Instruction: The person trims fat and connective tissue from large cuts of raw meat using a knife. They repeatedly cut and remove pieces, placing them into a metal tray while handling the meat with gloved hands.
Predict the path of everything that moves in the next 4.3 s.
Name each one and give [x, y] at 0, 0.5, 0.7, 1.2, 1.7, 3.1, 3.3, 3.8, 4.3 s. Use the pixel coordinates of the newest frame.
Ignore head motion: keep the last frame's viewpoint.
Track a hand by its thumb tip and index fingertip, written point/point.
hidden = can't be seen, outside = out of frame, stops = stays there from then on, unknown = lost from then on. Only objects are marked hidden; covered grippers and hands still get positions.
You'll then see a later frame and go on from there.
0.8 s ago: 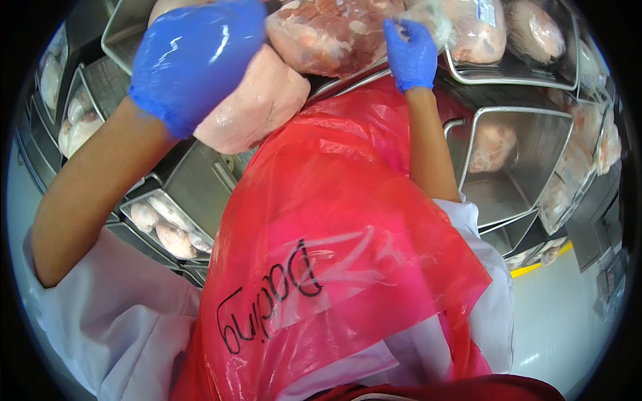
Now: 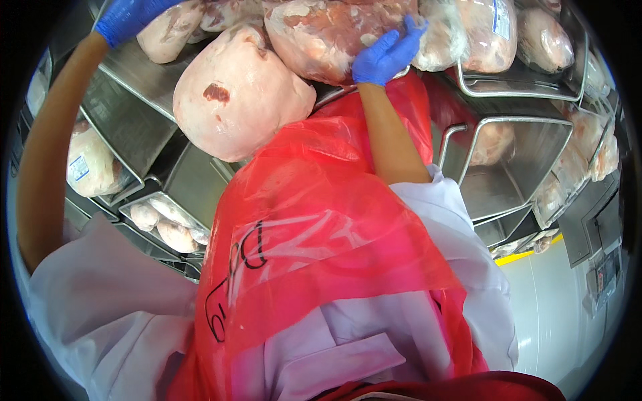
large knife with black handle: hidden [245, 2] outside [261, 2] [249, 7] hidden outside [267, 35] [245, 55]
left hand: outside [212, 12]/[201, 22] outside outside [180, 27]/[176, 3] outside outside [187, 70]/[197, 51] [203, 95]/[206, 114]
right hand: [394, 30]/[411, 19] [393, 29]/[411, 18] [398, 29]/[415, 19] [388, 28]/[409, 18] [384, 25]/[409, 16] [391, 36]/[403, 21] [392, 37]/[406, 21] [369, 17]/[401, 3] [359, 4]/[366, 12]

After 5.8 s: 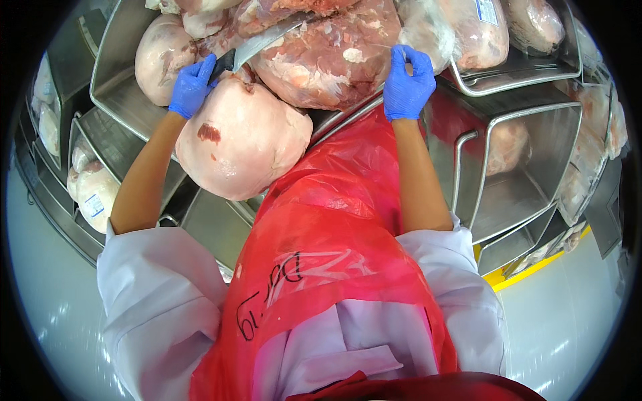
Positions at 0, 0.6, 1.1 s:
large knife with black handle: [256, 44] [249, 54] [141, 19]
left hand: [211, 71]/[214, 51] [193, 81]/[200, 91] [112, 83]/[135, 92]
right hand: [393, 50]/[397, 49] [386, 38]/[388, 38] [397, 35]/[399, 31]

